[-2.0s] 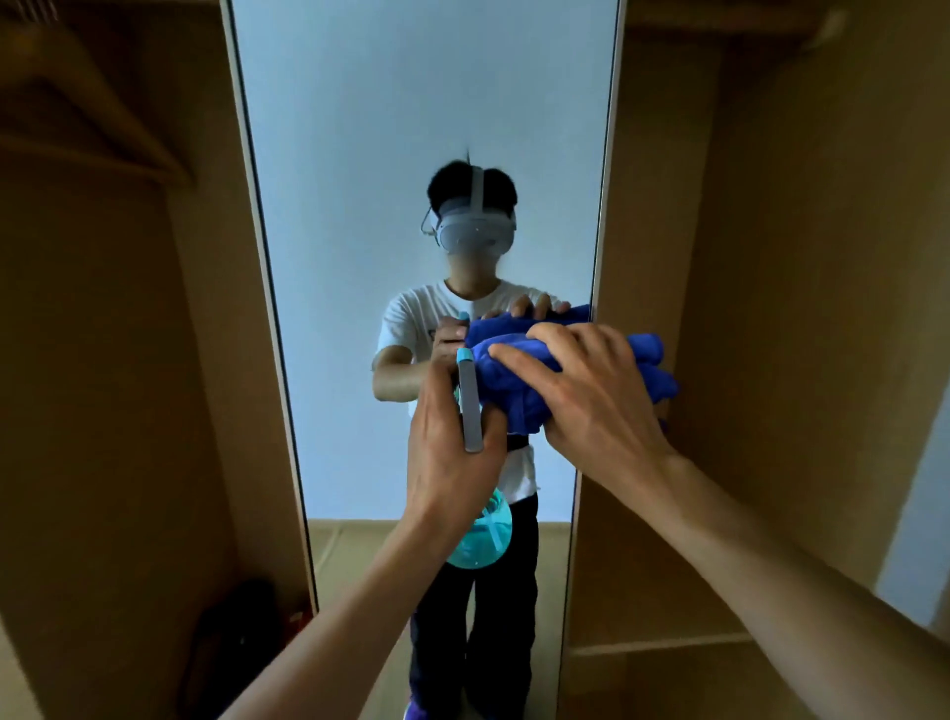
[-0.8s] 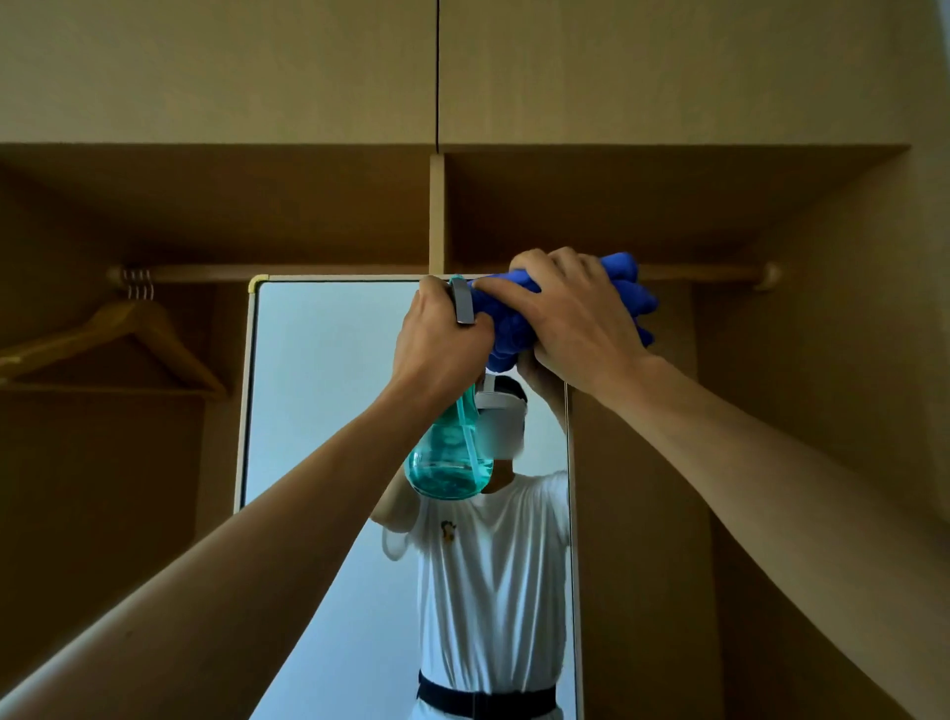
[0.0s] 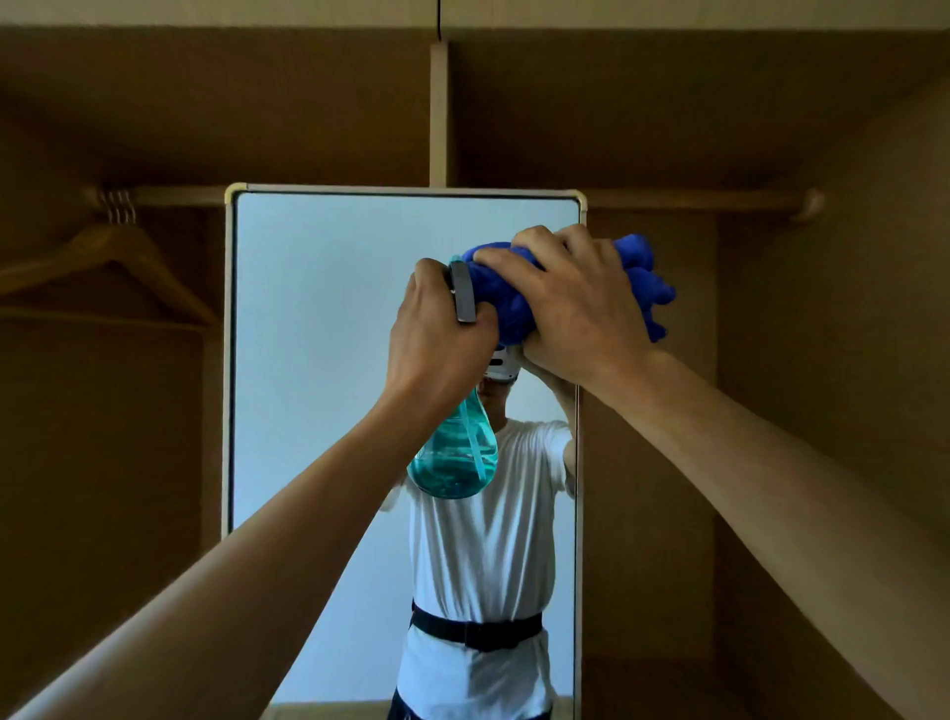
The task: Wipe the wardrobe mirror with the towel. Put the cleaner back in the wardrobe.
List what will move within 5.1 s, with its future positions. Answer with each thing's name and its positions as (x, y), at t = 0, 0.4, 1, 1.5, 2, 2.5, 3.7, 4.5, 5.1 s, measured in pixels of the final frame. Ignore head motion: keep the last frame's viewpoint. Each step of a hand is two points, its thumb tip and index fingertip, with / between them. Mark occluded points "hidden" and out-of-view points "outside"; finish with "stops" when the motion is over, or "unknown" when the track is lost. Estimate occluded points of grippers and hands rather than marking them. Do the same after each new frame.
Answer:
blue towel: (561, 286) (553, 375) (548, 541) (541, 694) outside outside outside outside outside
teal spray bottle: (456, 413) (453, 505) (453, 688) outside outside outside outside outside outside
left hand: (474, 311)/(459, 293) (467, 414)/(453, 395) (462, 597)/(450, 555) outside/(443, 685) outside outside outside outside outside
right hand: (517, 324)/(492, 257) (513, 412)/(489, 346) (511, 579)/(482, 508) (489, 714)/(475, 644) outside outside outside outside outside

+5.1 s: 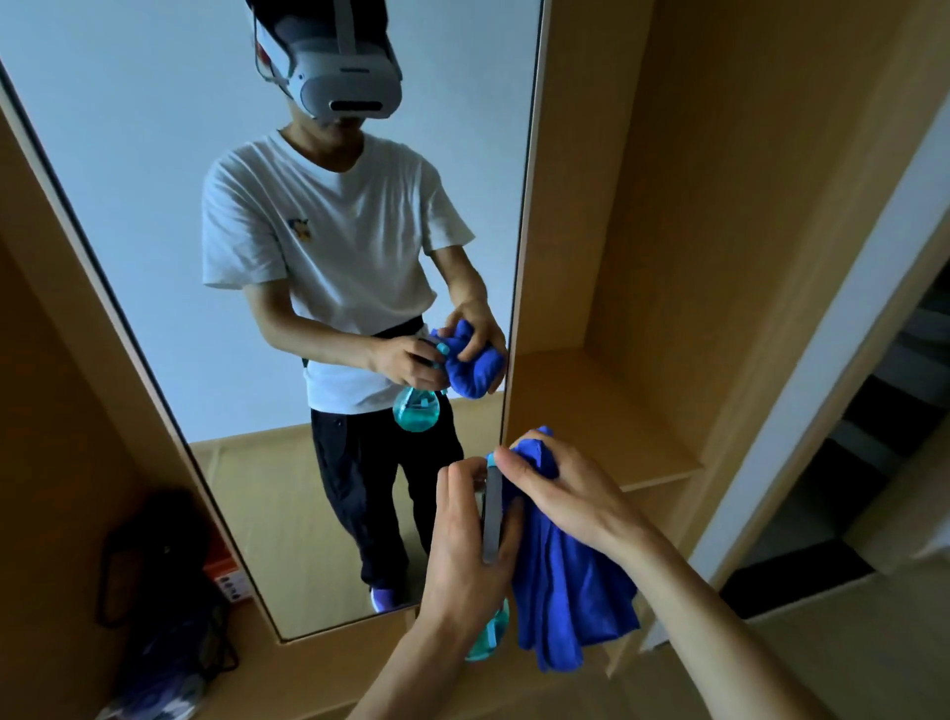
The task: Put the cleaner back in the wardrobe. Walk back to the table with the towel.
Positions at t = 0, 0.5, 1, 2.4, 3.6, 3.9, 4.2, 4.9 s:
blue towel: (564, 572) (666, 499) (694, 472) (640, 470) (629, 467) (626, 460) (621, 458) (640, 491)
teal spray bottle: (485, 582) (592, 530) (636, 499) (582, 432) (568, 424) stops
left hand: (517, 500)/(500, 475) (619, 451)/(593, 433) (644, 437)/(630, 416) (595, 392)/(563, 381) (579, 406)/(563, 411) (571, 405)/(551, 403) (588, 418)/(578, 420) (644, 446)/(624, 455)
right hand: (497, 446)/(522, 482) (590, 404)/(595, 427) (623, 388)/(624, 409) (611, 443)/(612, 418) (608, 419)/(610, 415) (605, 415)/(611, 412) (607, 407)/(611, 418) (639, 422)/(633, 441)

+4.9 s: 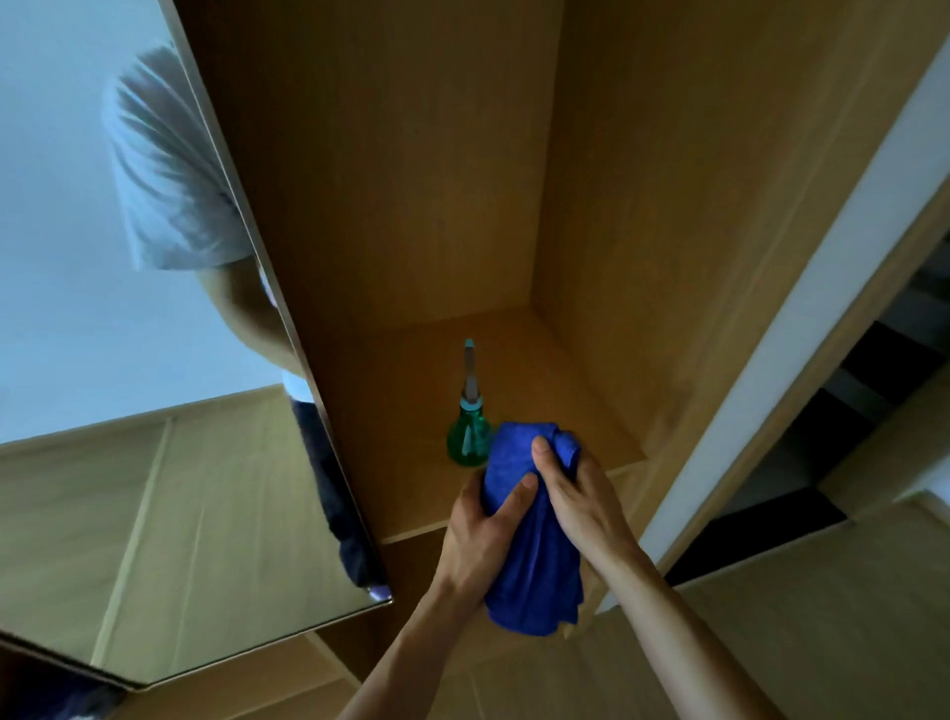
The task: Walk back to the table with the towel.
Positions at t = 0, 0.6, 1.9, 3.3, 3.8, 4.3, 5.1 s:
blue towel: (531, 531) (593, 614) hidden hidden hidden hidden hidden
left hand: (537, 476)/(522, 477) (595, 534)/(599, 545) unknown
right hand: (538, 438)/(534, 459) (612, 545)/(626, 540) unknown

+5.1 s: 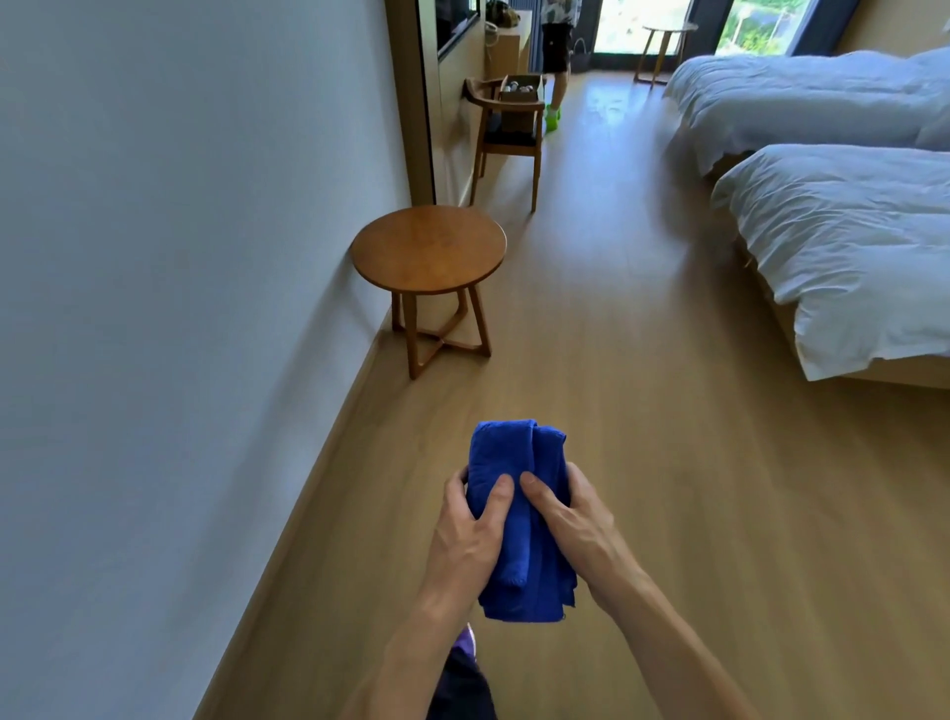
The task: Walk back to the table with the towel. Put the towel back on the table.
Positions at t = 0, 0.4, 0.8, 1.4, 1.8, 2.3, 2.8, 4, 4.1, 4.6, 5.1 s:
blue towel: (522, 523) (527, 360) (527, 282) (548, 208) (524, 180) (476, 170) (468, 172) (448, 229) (446, 233) (446, 240) (446, 246)
left hand: (506, 472)/(487, 463) (515, 327)/(503, 330) (515, 257)/(504, 264) (538, 191)/(529, 199) (514, 168)/(508, 177) (464, 162)/(457, 171) (455, 168)/(448, 178) (429, 227)/(431, 237) (431, 232)/(425, 245) (438, 243)/(422, 251) (445, 249)/(424, 255)
right hand: (523, 470)/(523, 468) (528, 324)/(528, 326) (526, 256)/(525, 260) (545, 186)/(543, 192) (519, 161)/(519, 166) (467, 153)/(468, 158) (457, 163)/(456, 167) (446, 221)/(443, 229) (446, 224)/(441, 229) (445, 240)/(432, 236) (446, 242)/(435, 235)

